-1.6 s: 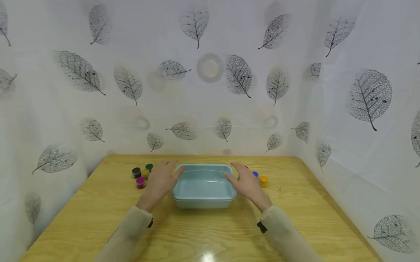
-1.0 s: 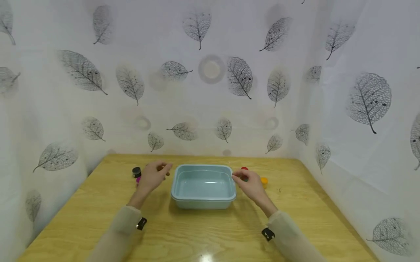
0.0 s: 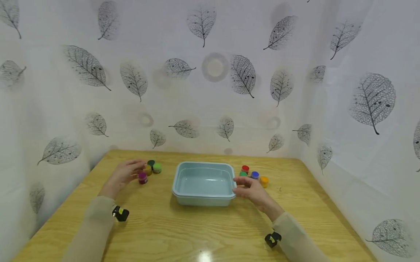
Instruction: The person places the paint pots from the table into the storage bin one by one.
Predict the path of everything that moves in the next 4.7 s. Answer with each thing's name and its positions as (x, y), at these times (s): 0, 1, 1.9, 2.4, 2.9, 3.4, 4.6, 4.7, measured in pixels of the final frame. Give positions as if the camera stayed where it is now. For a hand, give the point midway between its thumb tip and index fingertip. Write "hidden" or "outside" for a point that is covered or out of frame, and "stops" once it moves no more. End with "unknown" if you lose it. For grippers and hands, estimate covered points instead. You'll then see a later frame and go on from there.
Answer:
purple paint pot: (142, 178) (143, 178) (143, 178) (145, 176) (154, 169) (161, 163) (185, 161) (187, 162)
left hand: (145, 162) (145, 175) (144, 177) (144, 174) (155, 168) (164, 162) (187, 162) (190, 162)

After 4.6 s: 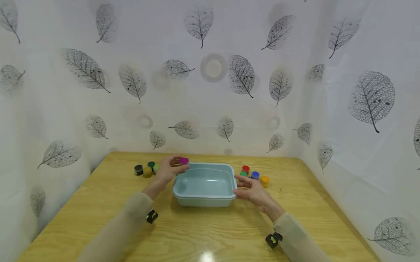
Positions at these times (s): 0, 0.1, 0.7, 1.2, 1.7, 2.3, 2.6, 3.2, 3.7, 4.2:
purple paint pot: (184, 162) (187, 163) (196, 166) (201, 169) (210, 168) (216, 174) (219, 175) (219, 179) stops
left hand: (186, 163) (189, 163) (198, 167) (203, 171) (212, 170) (219, 176) (221, 177) stops

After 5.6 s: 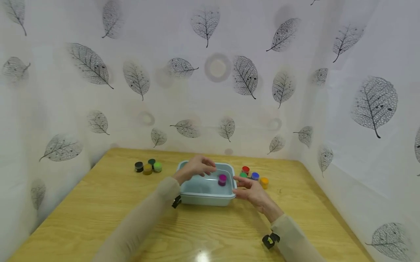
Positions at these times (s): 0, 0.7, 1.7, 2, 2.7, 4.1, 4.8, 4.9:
left hand: (216, 169) (193, 160) (164, 158) (156, 157) (141, 158) (140, 166) (143, 157) (143, 156)

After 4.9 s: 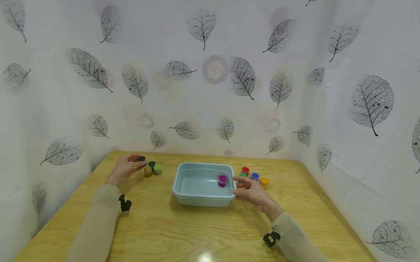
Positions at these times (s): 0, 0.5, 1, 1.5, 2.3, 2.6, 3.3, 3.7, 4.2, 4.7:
black paint pot: (141, 161) (147, 159) (158, 159) (165, 160) (182, 162) (185, 164) (196, 170) (204, 176) (210, 178) (215, 179)
left hand: (143, 158) (148, 156) (161, 156) (168, 157) (185, 162) (189, 164) (199, 171) (206, 178) (213, 180) (217, 182)

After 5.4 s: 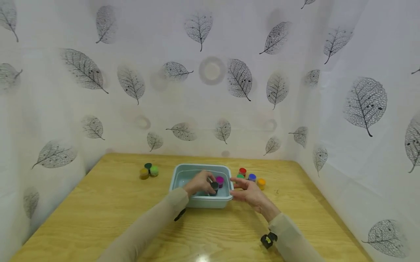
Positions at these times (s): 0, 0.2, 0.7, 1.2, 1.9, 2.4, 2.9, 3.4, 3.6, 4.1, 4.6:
left hand: (215, 190) (215, 191) (216, 191) (216, 190) (216, 191) (215, 187) (208, 179) (197, 167) (191, 164) (175, 161) (155, 161)

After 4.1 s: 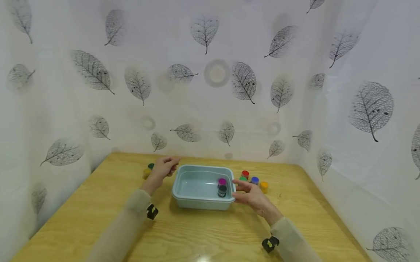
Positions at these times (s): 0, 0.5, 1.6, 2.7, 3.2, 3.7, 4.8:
ochre paint pot: (146, 173) hidden (147, 173) (149, 172) (152, 167) (160, 165) (182, 163)
left hand: (179, 162) (159, 162) (148, 171) (150, 169) (152, 165) (160, 162) (184, 162)

